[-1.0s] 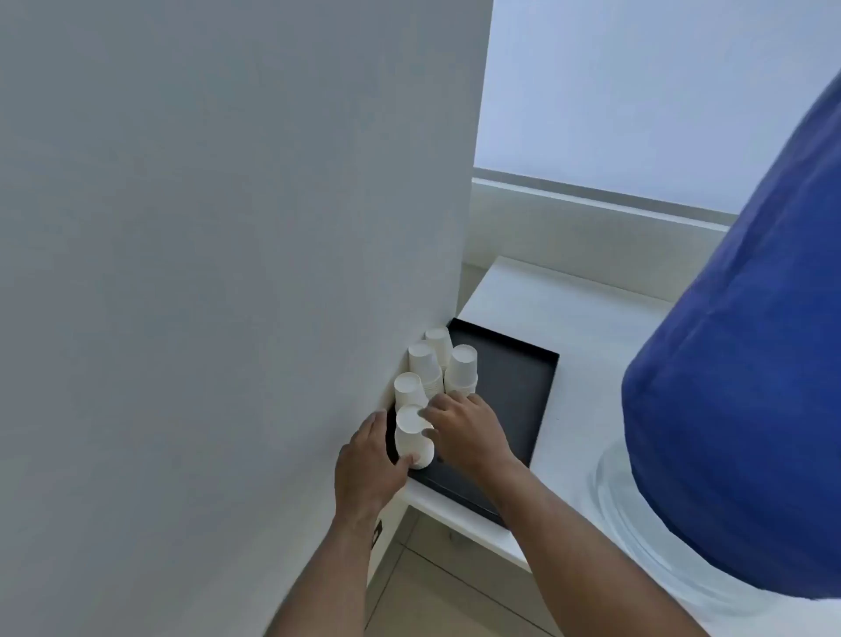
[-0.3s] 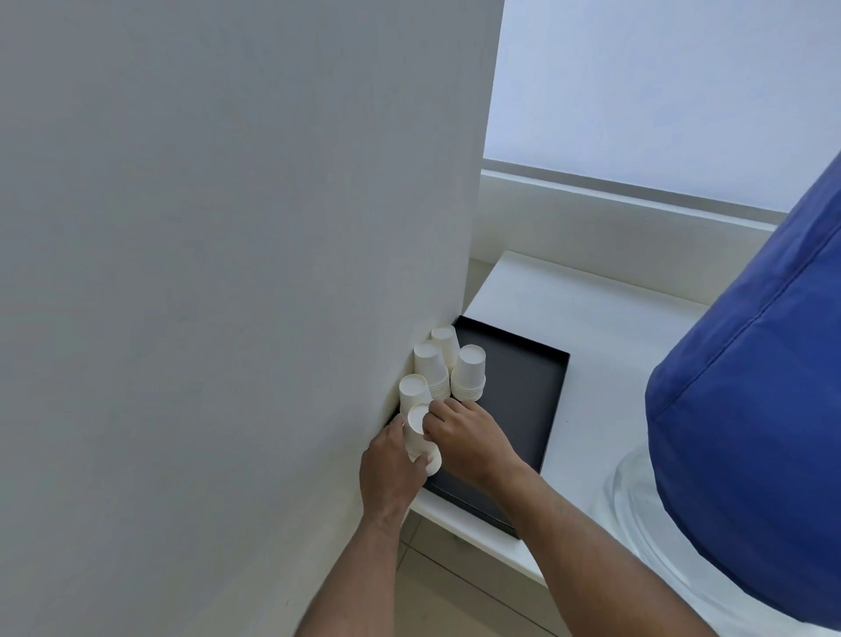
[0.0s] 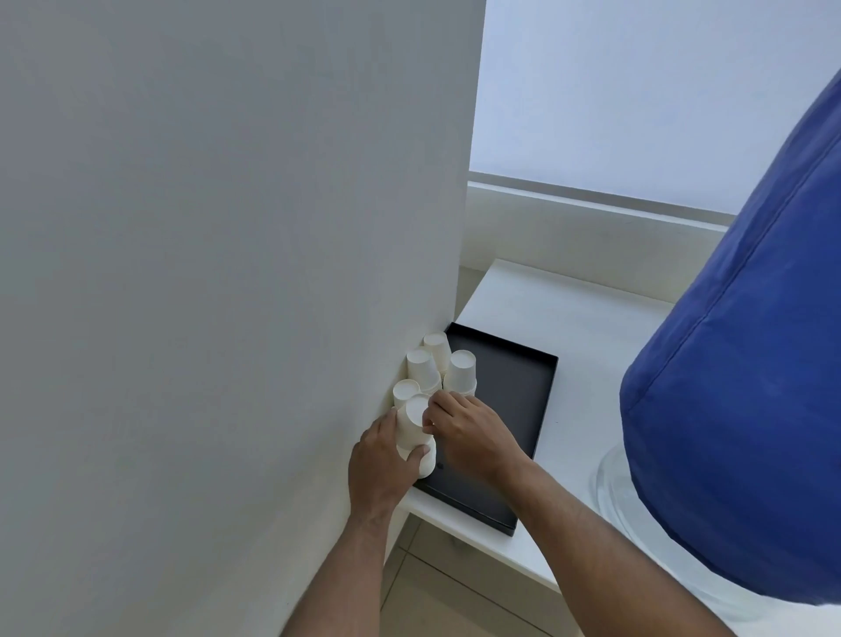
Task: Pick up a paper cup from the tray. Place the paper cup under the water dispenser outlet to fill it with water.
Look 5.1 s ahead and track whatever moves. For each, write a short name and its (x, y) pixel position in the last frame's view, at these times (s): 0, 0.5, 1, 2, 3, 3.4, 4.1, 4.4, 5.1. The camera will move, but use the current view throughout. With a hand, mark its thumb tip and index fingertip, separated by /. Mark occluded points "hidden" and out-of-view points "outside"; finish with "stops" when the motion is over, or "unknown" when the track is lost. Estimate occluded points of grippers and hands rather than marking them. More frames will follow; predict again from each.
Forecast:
white paper cup: (414, 419) (454, 431) (588, 572) outside outside outside outside stops
left hand: (431, 447)/(396, 411) (464, 472)/(439, 418) (544, 568)/(569, 533) outside outside outside outside outside outside/(672, 634)
right hand: (434, 426)/(435, 425) (468, 459)/(478, 433) (561, 597)/(585, 531) outside outside outside outside outside outside

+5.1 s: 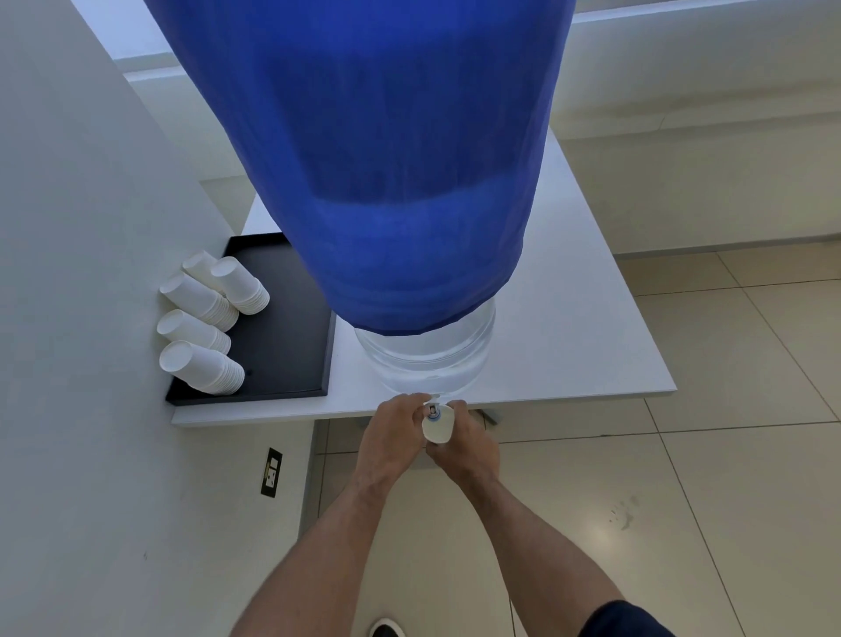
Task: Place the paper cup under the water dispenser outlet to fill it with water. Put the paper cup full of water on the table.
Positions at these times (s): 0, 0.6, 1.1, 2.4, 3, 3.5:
white paper cup: (438, 424) (444, 419) (443, 429) (575, 346) stops
left hand: (427, 406)/(430, 396) (421, 441)/(424, 431) (430, 448)/(429, 421) (567, 362)/(572, 345) (579, 357)/(587, 348) (593, 361)/(589, 354)
right hand: (430, 440)/(446, 418) (427, 430)/(450, 409) (430, 442)/(450, 419) (566, 361)/(586, 335) (560, 363)/(579, 338) (575, 381)/(596, 331)

